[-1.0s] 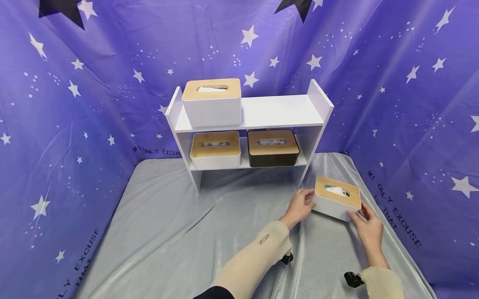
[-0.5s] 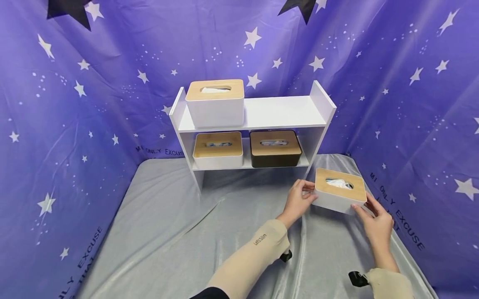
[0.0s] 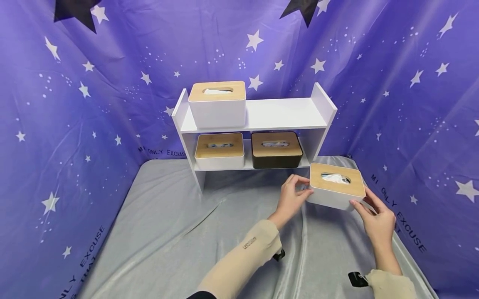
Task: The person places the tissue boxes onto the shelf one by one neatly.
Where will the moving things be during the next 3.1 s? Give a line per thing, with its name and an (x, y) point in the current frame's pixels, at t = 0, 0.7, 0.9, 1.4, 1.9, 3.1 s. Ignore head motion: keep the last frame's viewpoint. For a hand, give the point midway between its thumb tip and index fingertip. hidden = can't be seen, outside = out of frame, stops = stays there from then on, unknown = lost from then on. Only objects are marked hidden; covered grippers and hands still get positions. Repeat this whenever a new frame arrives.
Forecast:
white tissue box with wooden lid: (336, 186) (330, 178) (328, 176) (322, 169) (316, 156) (300, 117)
left hand: (316, 187) (308, 180) (305, 176) (297, 170) (289, 161) (277, 123)
right hand: (364, 194) (361, 188) (360, 186) (355, 178) (350, 166) (332, 120)

